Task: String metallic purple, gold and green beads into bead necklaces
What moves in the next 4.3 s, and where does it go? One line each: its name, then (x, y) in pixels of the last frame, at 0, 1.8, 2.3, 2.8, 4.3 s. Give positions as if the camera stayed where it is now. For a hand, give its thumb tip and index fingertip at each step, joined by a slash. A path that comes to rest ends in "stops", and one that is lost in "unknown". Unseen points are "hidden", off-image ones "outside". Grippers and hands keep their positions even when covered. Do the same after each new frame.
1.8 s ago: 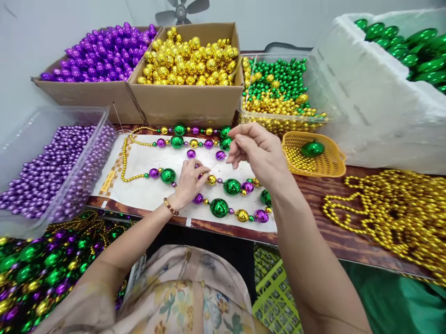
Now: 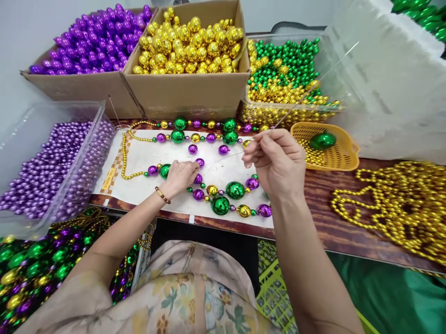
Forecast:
long beading needle: (300, 104) hidden (242, 125) (208, 154) (203, 141)
large green bead: (323, 141) (358, 144) (222, 117) (179, 121) (194, 134)
left hand: (196, 169)/(198, 171) (352, 150)/(363, 132) (215, 114)/(216, 113) (174, 117)/(184, 120) (199, 137)/(201, 127)
right hand: (260, 134)/(256, 140) (236, 169)/(230, 166) (243, 154)/(239, 153) (220, 172)/(214, 173) (213, 161)/(214, 164)

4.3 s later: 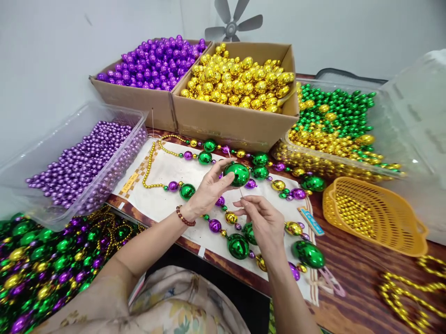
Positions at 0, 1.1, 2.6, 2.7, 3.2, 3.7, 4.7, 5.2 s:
long beading needle: (234, 173) (250, 198) (237, 177) (237, 178) (235, 177) (242, 167) (312, 151) (314, 146)
large green bead: (237, 174) (258, 212) (246, 198) (246, 198) (244, 197) (239, 189) (227, 178) (210, 187)
left hand: (237, 174)/(238, 162) (286, 192)/(285, 196) (225, 144)/(231, 151) (226, 145)/(231, 151) (230, 148)/(232, 151) (244, 166)/(245, 171) (250, 173)/(248, 180) (216, 178)/(217, 180)
right hand: (243, 199)/(241, 201) (267, 224)/(260, 231) (251, 214)/(249, 220) (250, 213)/(248, 220) (249, 212)/(247, 219) (233, 202)/(232, 209) (287, 161)/(281, 166) (278, 166)/(274, 169)

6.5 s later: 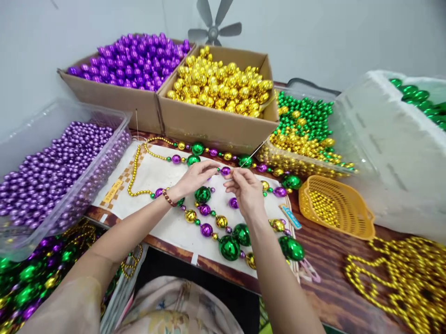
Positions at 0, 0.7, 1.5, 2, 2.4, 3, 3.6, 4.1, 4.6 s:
long beading needle: (257, 149) (233, 173) (221, 173) (213, 177) (213, 176) (215, 170) (221, 182) (230, 191) (225, 171)
medium gold bead: hidden hidden (205, 147) (203, 147) (204, 148) (217, 169) (227, 199) (234, 201) (231, 187)
small green bead: hidden (264, 194) (264, 194) (264, 194) (264, 194) (264, 194) (264, 194) (242, 175) (212, 151)
left hand: (217, 169)/(222, 168) (228, 96)/(228, 88) (203, 139)/(206, 142) (199, 139)/(204, 143) (199, 141)/(203, 144) (217, 163)/(215, 163) (239, 177)/(242, 179) (271, 194)/(270, 197) (215, 148)/(216, 148)
right hand: (231, 171)/(232, 172) (233, 196)/(226, 197) (227, 198)/(221, 195) (221, 198)/(215, 197) (221, 197)/(215, 197) (221, 193)/(216, 191) (233, 206)/(225, 208) (239, 209)/(232, 211) (235, 200)/(230, 199)

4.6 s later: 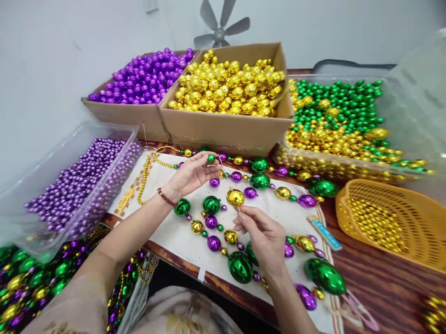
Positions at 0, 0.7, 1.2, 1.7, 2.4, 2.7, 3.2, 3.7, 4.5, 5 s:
purple, gold and green bead necklace: (238, 255) (238, 255) (238, 255) (238, 255) (234, 251) (234, 251) (244, 246) (243, 245) (217, 233) (228, 236)
long beading needle: (228, 180) (217, 184) (203, 150) (225, 144) (222, 112) (206, 137) (287, 214) (272, 213) (244, 211) hidden
medium gold bead: (236, 198) (228, 194) (211, 175) (199, 181) (184, 189) stops
small green bead: (211, 159) (208, 164) hidden hidden hidden hidden (181, 180) stops
left hand: (212, 156)/(214, 156) (207, 160)/(211, 157) (213, 155)/(217, 163) (209, 167)/(207, 178) (184, 179)/(187, 183) (189, 171)/(190, 175) (169, 170)/(170, 173) (159, 171)/(161, 175) (162, 171)/(166, 175) (148, 151)/(152, 152)
right hand: (239, 213)/(235, 211) (233, 208)/(229, 203) (214, 187)/(219, 169) (215, 147)/(217, 153) (224, 121)/(222, 132) (208, 142)/(210, 152) (303, 226)/(304, 230) unknown

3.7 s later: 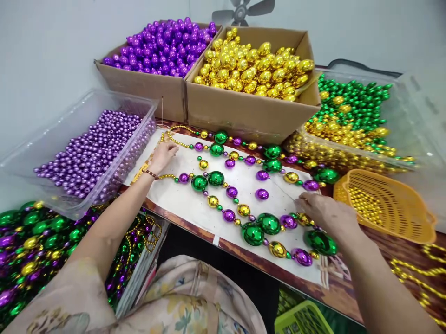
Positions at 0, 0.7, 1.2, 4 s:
purple, gold and green bead necklace: (249, 221) (227, 209) (239, 210) (245, 221)
long beading needle: (292, 192) (281, 191) stops
left hand: (177, 148)/(178, 152) (181, 148)/(184, 152) (166, 126)/(170, 128) (169, 163)/(170, 168)

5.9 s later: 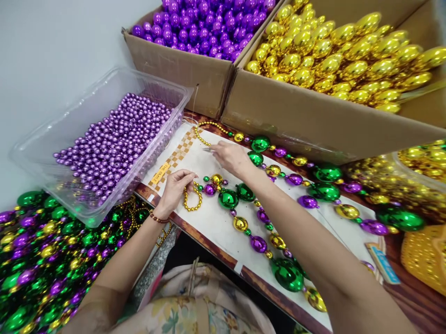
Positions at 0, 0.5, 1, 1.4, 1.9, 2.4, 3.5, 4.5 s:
purple, gold and green bead necklace: (272, 247) (286, 257) (283, 254) (257, 240) (261, 242) (264, 240) (263, 241) (272, 241)
pink thread snips: (211, 149) outside outside (417, 314) stops
left hand: (197, 173)/(197, 177) (200, 171)/(200, 172) (207, 165)/(207, 169) (206, 164)/(202, 171) (207, 161)/(206, 164) (209, 165)/(206, 165) (208, 158)/(201, 162) (195, 146)/(190, 154)
right hand: (216, 152)/(212, 152) outside/(443, 324) (300, 206)/(284, 204) (203, 169)/(202, 170) (213, 168)/(210, 173) (212, 163)/(208, 168) (212, 172)/(214, 179) (236, 169)/(238, 177)

